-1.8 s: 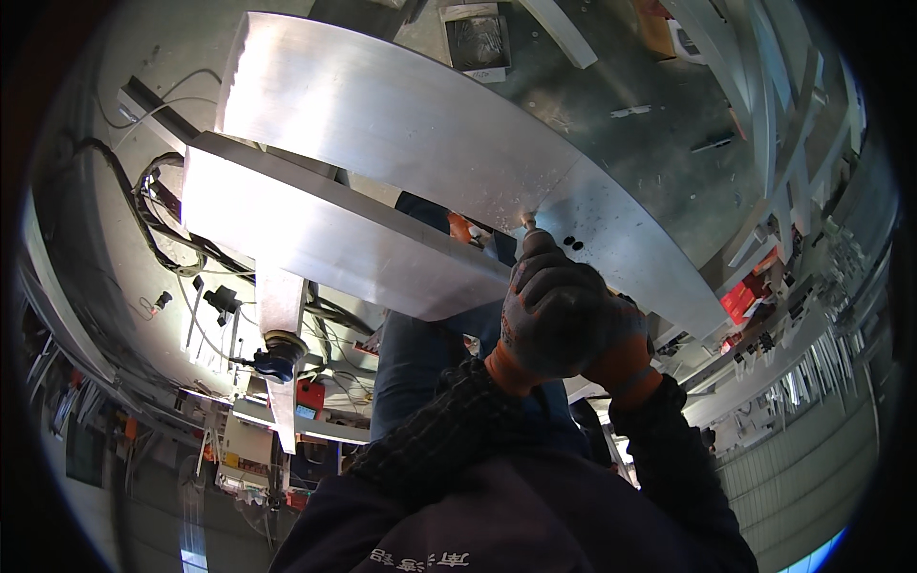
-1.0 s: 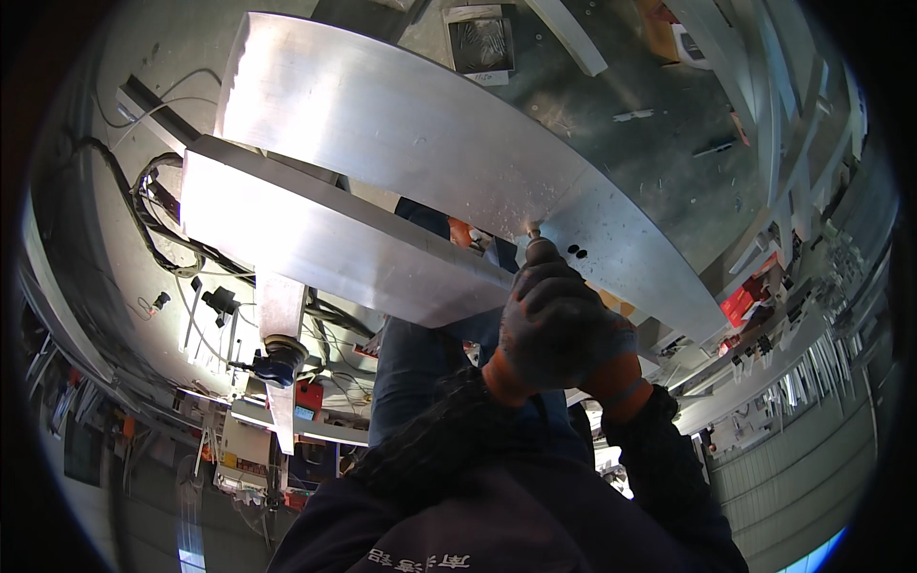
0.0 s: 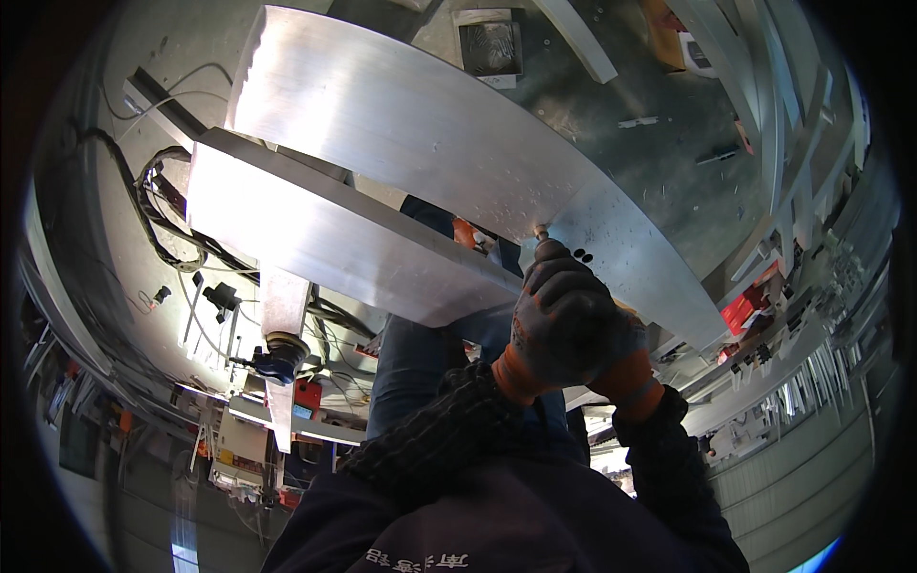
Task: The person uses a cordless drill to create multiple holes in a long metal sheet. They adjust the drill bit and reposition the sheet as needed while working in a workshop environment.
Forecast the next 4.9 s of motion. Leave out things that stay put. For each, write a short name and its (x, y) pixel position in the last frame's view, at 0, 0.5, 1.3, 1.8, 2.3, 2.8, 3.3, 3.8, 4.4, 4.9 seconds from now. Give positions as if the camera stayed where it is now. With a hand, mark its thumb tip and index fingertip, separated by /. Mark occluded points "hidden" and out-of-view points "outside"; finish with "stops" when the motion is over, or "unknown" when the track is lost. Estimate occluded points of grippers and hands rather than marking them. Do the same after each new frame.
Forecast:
cordless drill: (553, 255) (551, 258) (558, 255) (556, 253) (560, 269) (579, 286) (540, 261) (530, 269) (528, 263) (527, 260)
short hole-cutter bit: (542, 232) (541, 233) (540, 231) (540, 230) (543, 240) (545, 248) (520, 225) (514, 234) (512, 226) (512, 225)
left hand: (605, 319)/(606, 295) (594, 322)/(595, 297) (616, 332)/(615, 304) (620, 330)/(615, 303) (571, 314)/(566, 305) (559, 336)/(594, 313) (513, 309)/(508, 314) (509, 306)/(502, 321) (509, 308)/(503, 315) (508, 309)/(498, 307)
right hand: (556, 345)/(568, 311) (542, 352)/(561, 312) (575, 338)/(583, 310) (569, 340)/(579, 307) (569, 369)/(581, 326) (564, 363)/(570, 327) (545, 345)/(546, 316) (538, 354)/(549, 318) (541, 344)/(539, 316) (526, 357)/(540, 315)

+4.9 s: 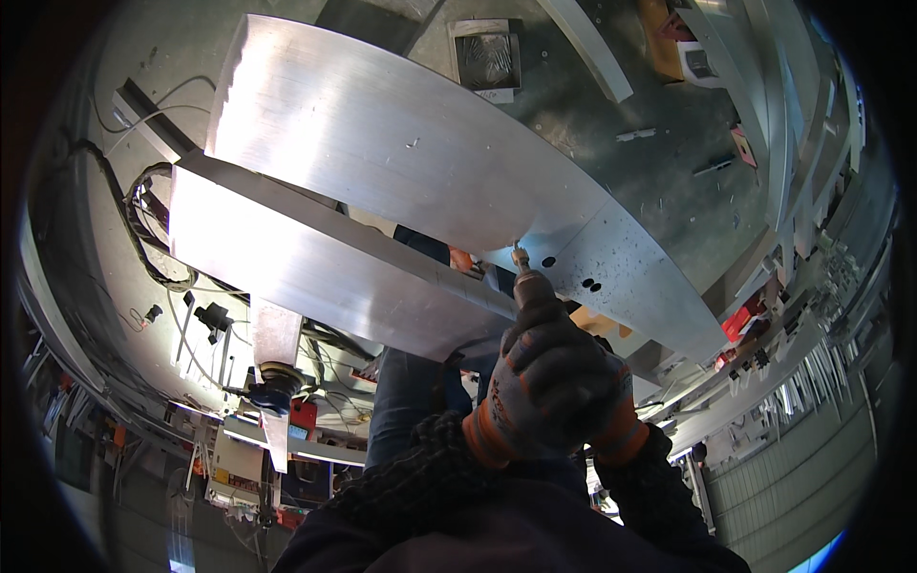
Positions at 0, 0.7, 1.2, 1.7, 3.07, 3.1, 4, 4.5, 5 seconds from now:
cordless drill: (536, 294) (527, 287) (537, 370) (628, 485) (511, 522) (516, 516) (467, 432) (472, 422) (477, 431)
short hole-cutter bit: (520, 256) (516, 254) (523, 353) hidden hidden hidden hidden hidden hidden
left hand: (517, 347)/(509, 348) (585, 353)/(586, 340) (584, 442)/(591, 431) (592, 483)/(599, 458) (493, 520)/(499, 505) (489, 514)/(496, 501) (496, 379)/(495, 365) (501, 338)/(503, 331) (500, 330)/(501, 325)
right hand: (535, 393)/(548, 348) (526, 383)/(556, 342) (535, 425)/(548, 397) (606, 494)/(615, 487) (501, 520)/(514, 521) (504, 515)/(519, 516) (470, 433)/(469, 427) (478, 426)/(468, 418) (478, 431)/(475, 426)

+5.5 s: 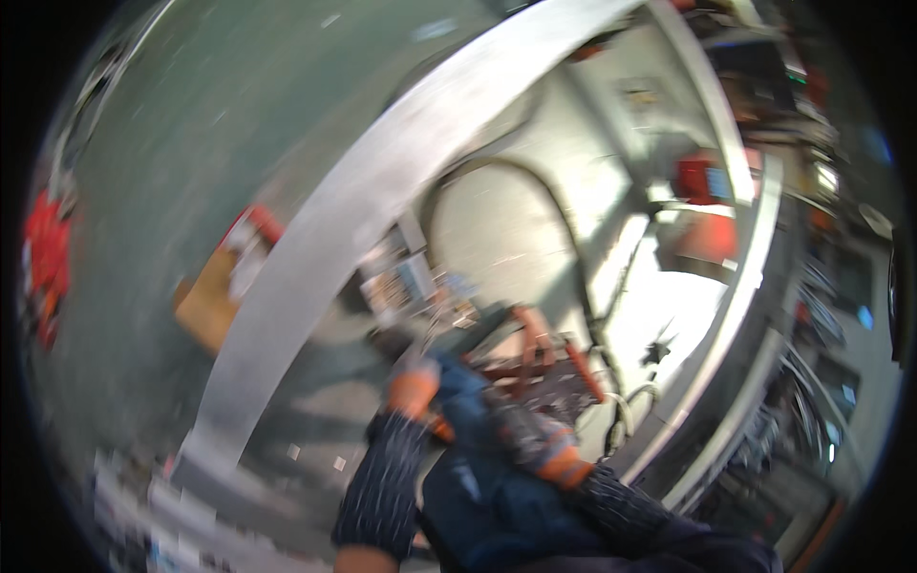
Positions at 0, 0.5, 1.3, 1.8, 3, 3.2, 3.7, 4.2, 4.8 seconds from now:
cordless drill: (519, 427) outside outside outside outside outside outside outside outside
long twist drill bit: (430, 332) (303, 567) outside hidden outside outside outside outside outside
left hand: (426, 355)/(420, 341) (334, 566)/(346, 547) outside unknown
right hand: (507, 433)/(507, 420) outside/(484, 559) outside outside outside outside outside outside outside

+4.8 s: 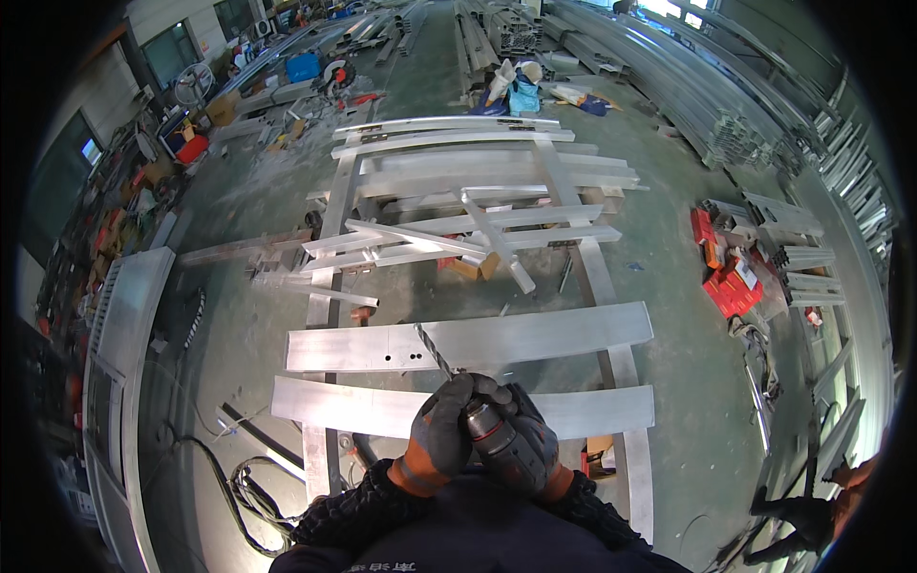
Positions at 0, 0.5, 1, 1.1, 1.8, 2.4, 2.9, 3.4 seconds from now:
cordless drill: (504, 450) (512, 468) (485, 468) (477, 467) (438, 394) (449, 379) (442, 372) (427, 359)
long twist drill bit: (434, 352) (438, 366) (421, 396) (422, 405) (416, 361) (429, 353) (425, 348) (421, 342)
left hand: (458, 380)/(490, 389) (505, 430)/(498, 390) (466, 432)/(466, 412) (457, 424)/(464, 419) (440, 392)/(423, 366) (457, 375)/(435, 355) (451, 365)/(434, 347) (425, 351)/(422, 344)
right hand: (483, 449)/(480, 429) (483, 458)/(480, 431) (473, 475)/(478, 447) (470, 476)/(472, 450) (439, 421)/(441, 400) (455, 412)/(457, 391) (445, 402)/(450, 385) (429, 394)/(437, 389)

